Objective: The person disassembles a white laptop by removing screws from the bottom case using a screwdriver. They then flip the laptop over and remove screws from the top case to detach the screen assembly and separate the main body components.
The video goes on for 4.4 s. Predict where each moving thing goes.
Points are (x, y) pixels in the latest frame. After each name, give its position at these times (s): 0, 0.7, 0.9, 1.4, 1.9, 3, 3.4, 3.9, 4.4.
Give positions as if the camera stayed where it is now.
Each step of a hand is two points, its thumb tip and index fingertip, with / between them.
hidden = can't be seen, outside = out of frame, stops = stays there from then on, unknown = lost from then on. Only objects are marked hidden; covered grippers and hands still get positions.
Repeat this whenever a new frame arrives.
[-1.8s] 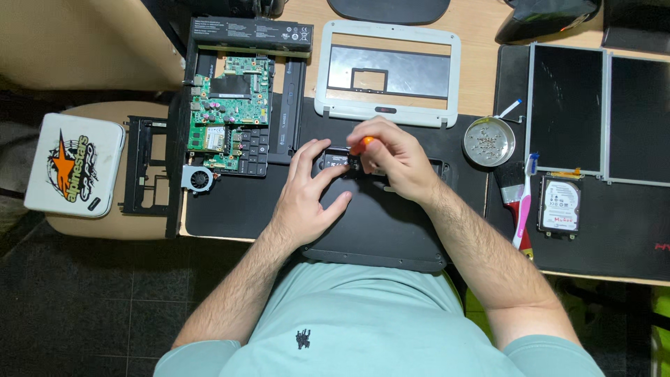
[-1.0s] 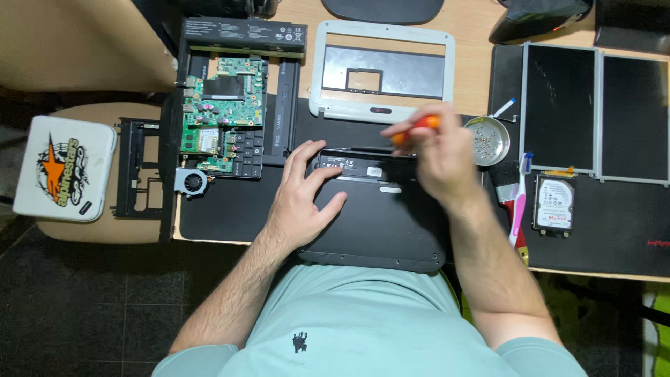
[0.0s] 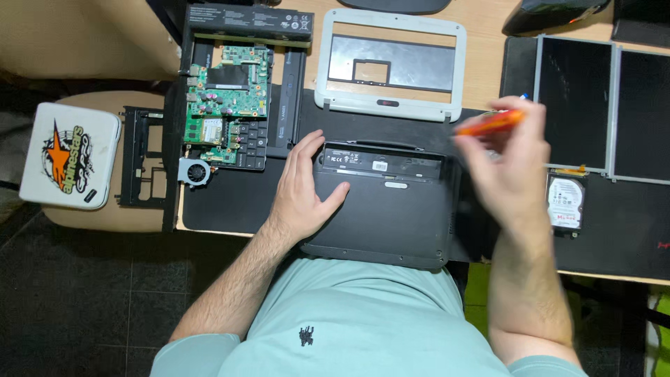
orange and red screwdriver: (486, 126) (344, 139) (341, 139) (336, 141) stops
right hand: (460, 138)/(491, 107) (339, 146)/(341, 125) (340, 150)/(341, 130) (336, 152)/(332, 129) (328, 144)/(325, 129) (340, 131)/(320, 130) (341, 131)/(326, 115) (333, 138)/(323, 133) (341, 128)/(317, 133)

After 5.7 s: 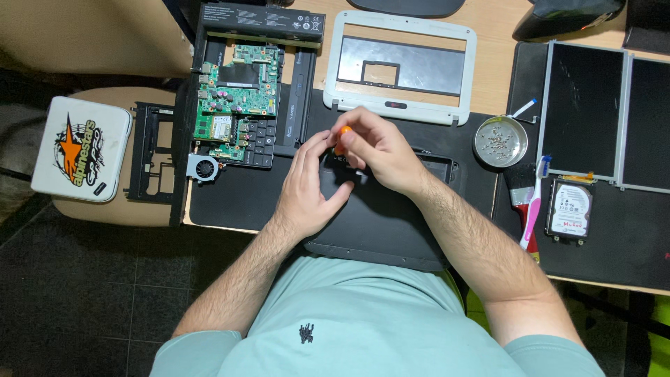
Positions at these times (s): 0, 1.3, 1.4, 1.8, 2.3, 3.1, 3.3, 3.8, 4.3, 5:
orange and red screwdriver: (342, 139) (551, 129) (559, 126) (557, 121) (522, 172) (532, 205) (528, 202) (519, 200) (510, 197) (522, 230)
laptop with dark gray bottom case: (379, 207) (379, 207) (379, 207) (379, 207) (384, 206) (394, 214) (392, 211) (387, 206) (387, 201) (388, 198)
left hand: (351, 183)/(334, 141) (349, 182)/(332, 140) (349, 183)/(332, 140) (356, 187)/(333, 139) (360, 200)/(326, 167) (333, 187)/(325, 147) (328, 181)/(322, 144) (321, 170)/(315, 139) (321, 167)/(317, 130) (348, 255)/(345, 188)
right hand: (342, 133)/(333, 130) (522, 131)/(524, 120) (533, 125)/(537, 123) (537, 123)/(542, 124) (505, 170)/(498, 171) (482, 206)/(513, 210) (482, 201)/(510, 209) (466, 199)/(499, 206) (463, 195)/(490, 203) (484, 229)/(499, 236)

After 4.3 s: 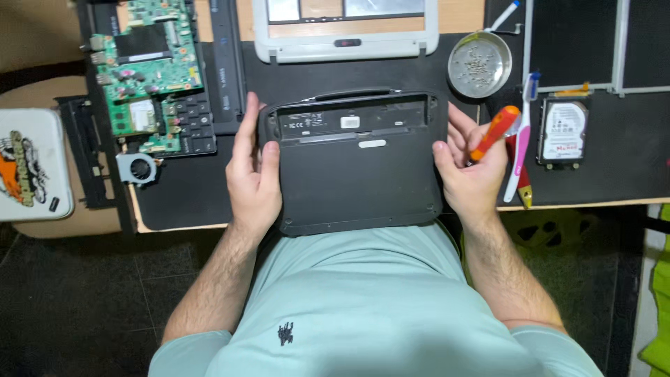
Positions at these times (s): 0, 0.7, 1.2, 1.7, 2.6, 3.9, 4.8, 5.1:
orange and red screwdriver: (492, 134) (508, 170) (502, 147) (467, 190) (447, 198) (451, 194) (453, 192) (457, 191)
laptop with dark gray bottom case: (356, 163) (357, 160) (348, 139) stops
left hand: (266, 144)/(248, 100) (322, 232)/(300, 162) (312, 210)/(298, 154) (321, 205)/(298, 156) stops
right hand: (438, 141)/(470, 145) (466, 176)/(483, 181) (484, 156)/(476, 165) (449, 192)/(495, 177) (448, 208)/(453, 206) (472, 192)/(451, 187) (468, 194)/(460, 181) (471, 195)/(456, 180)

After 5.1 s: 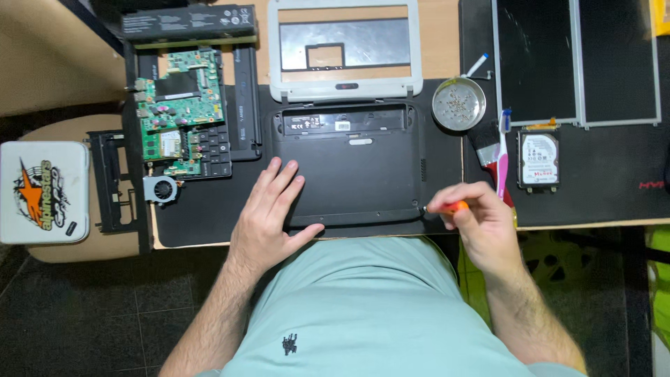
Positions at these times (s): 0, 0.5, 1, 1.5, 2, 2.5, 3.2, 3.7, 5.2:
orange and red screwdriver: (447, 207) (444, 205) (445, 205) (453, 201) (502, 136) (496, 102) (484, 142) (409, 206) (395, 215)
right hand: (459, 209)/(446, 199) (467, 204)/(437, 183) (462, 205)/(438, 195) (467, 205)/(448, 190) (520, 132)/(515, 123) (476, 92)/(475, 92) (448, 143)/(487, 134) (393, 211)/(406, 192) (403, 218)/(386, 198)

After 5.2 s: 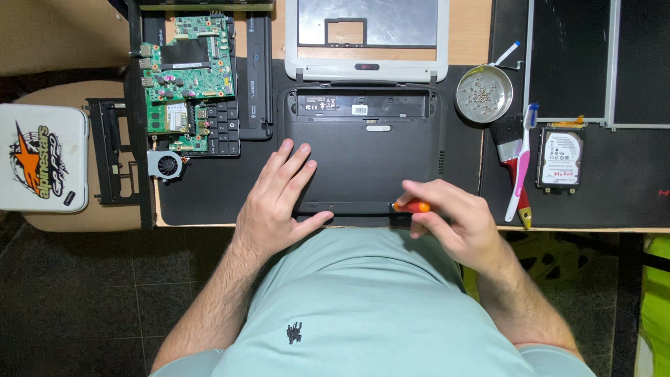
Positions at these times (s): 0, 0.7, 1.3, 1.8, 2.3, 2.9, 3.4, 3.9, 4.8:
right hand: (419, 211)/(404, 189) (412, 221)/(412, 204) (408, 225)/(412, 210) (417, 213)/(416, 199) (429, 203)/(408, 200) (421, 215)/(408, 207) (424, 213)/(412, 204) (411, 222)/(419, 203) (409, 213)/(403, 206)

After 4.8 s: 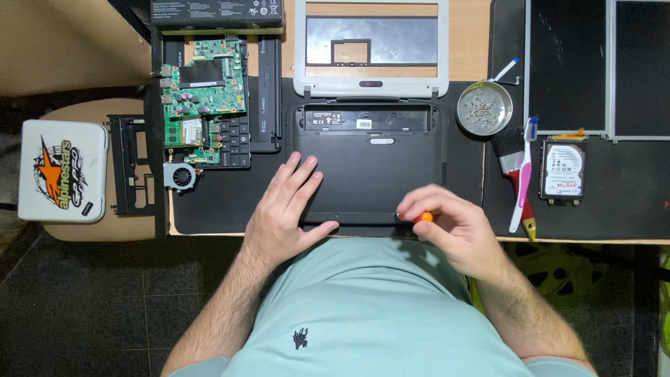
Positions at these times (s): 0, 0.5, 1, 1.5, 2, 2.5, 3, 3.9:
orange and red screwdriver: (418, 217) (414, 217) (415, 219) (415, 220) (415, 217) (414, 220) (422, 203) (536, 107)
right hand: (412, 223)/(406, 215) (422, 216)/(402, 207) (418, 222)/(404, 221) (417, 226)/(411, 207) (422, 215)/(402, 216) (411, 228)/(411, 210) (427, 207)/(414, 188) (511, 101)/(519, 102)

